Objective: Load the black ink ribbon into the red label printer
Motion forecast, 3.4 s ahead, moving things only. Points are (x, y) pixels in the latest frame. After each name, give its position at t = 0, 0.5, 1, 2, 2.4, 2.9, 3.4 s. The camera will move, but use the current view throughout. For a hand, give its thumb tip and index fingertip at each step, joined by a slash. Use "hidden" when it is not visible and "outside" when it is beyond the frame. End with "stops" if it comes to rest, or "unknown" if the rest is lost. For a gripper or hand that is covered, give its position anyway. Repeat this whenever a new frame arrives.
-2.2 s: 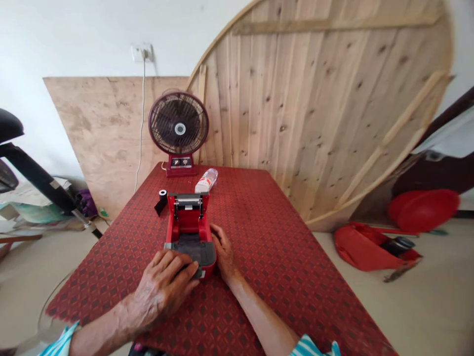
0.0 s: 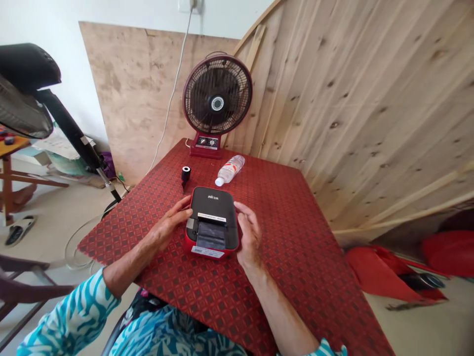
black ink ribbon roll: hidden hidden (212, 213) (212, 209) (214, 194) (168, 161) (175, 171)
left hand: (193, 211)/(196, 196) (194, 225)/(197, 197) (191, 224)/(196, 197) (211, 214)/(215, 212) (209, 200)/(212, 189) (171, 160)/(167, 154) (178, 173)/(175, 169)

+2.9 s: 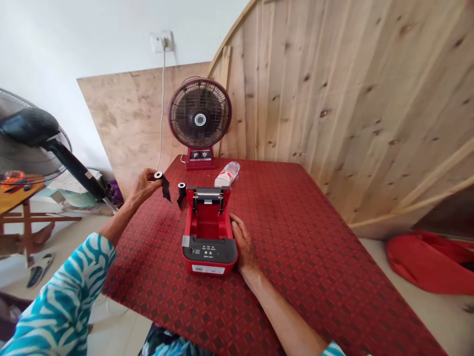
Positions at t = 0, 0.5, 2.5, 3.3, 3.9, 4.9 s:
red label printer: (209, 235) (208, 234) (227, 237) (220, 231) stops
black ink ribbon roll: (161, 182) (171, 190) (171, 196) stops
black ink ribbon roll: (181, 191) (181, 191) (181, 191) (181, 187) (229, 225) (233, 228)
left hand: (163, 181)/(160, 176) (174, 191)/(171, 188) (193, 210)/(199, 200) (182, 182)/(180, 180) (231, 232)/(237, 222) (228, 236)/(229, 237)
right hand: (234, 222)/(228, 214) (234, 222)/(228, 214) (254, 227)/(246, 218) (252, 222)/(243, 213) stops

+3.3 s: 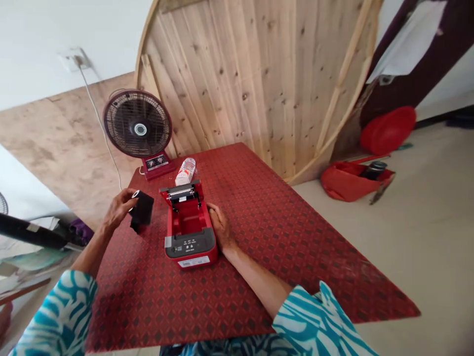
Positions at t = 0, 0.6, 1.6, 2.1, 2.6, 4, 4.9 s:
black ink ribbon roll: (141, 204) (191, 221) (194, 223) (195, 224) (191, 226) hidden (190, 218)
left hand: (140, 199)/(139, 197) (194, 226)/(198, 215) (190, 231)/(194, 232) (191, 260)/(201, 255) (192, 264)/(199, 254) (173, 226)/(169, 209) (171, 240)/(172, 216)
right hand: (211, 209)/(204, 204) (211, 210)/(203, 204) (211, 210)/(203, 203) (211, 210)/(203, 204) (210, 200)/(204, 192) (209, 213)/(202, 205) (214, 215)/(208, 207)

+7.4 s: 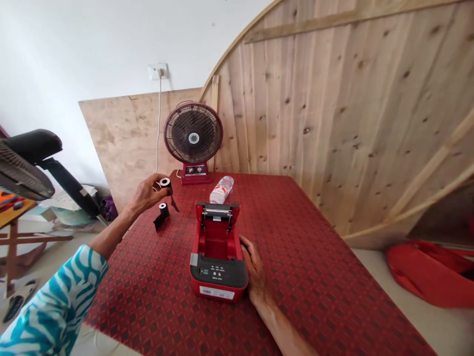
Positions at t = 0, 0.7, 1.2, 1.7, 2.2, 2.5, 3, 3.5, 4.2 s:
black ink ribbon roll: (163, 213) (163, 212) (163, 211) (173, 216) (219, 246) (214, 246) (220, 248) stops
black ink ribbon roll: (166, 188) (194, 199) stops
left hand: (170, 190)/(168, 181) (188, 196)/(186, 189) (167, 212)/(166, 205) (176, 215)/(178, 210) (218, 249)/(223, 242) (215, 250)/(220, 249) (203, 231)/(203, 232) (196, 241)/(203, 231) (198, 240)/(205, 230)

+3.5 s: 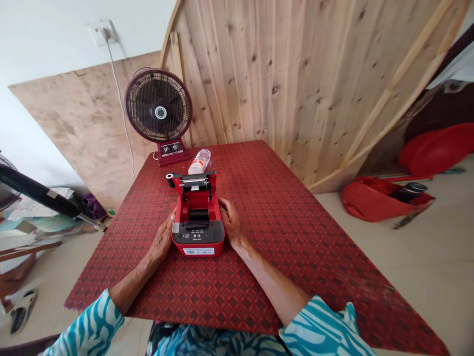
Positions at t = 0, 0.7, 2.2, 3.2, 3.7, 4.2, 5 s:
left hand: (175, 215)/(183, 205) (178, 215)/(185, 205) (162, 211)/(171, 200) (195, 223)/(198, 218) (197, 224)/(201, 225) (198, 245)/(203, 245) (175, 213)/(173, 200)

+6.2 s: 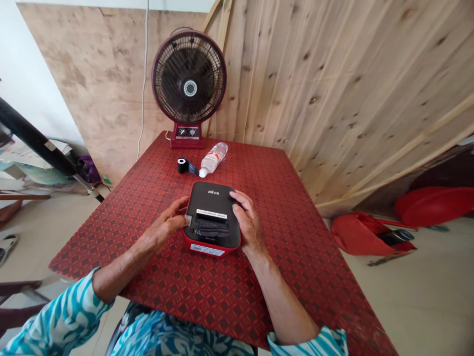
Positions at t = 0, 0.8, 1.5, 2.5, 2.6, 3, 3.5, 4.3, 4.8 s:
black ink ribbon roll: (210, 216) (210, 216) (210, 216) (209, 212) (209, 211) (218, 208) (159, 168) (170, 181) (170, 181)
black ink ribbon roll: (183, 166) (183, 166) (183, 166) (183, 166) (183, 166) (183, 166) (183, 166) (178, 161) (175, 156)
left hand: (188, 222)/(197, 198) (188, 223)/(196, 200) (187, 216)/(185, 199) (210, 208)/(212, 211) (209, 211)/(212, 213) (213, 210)/(223, 205) (166, 162)/(162, 154) unknown

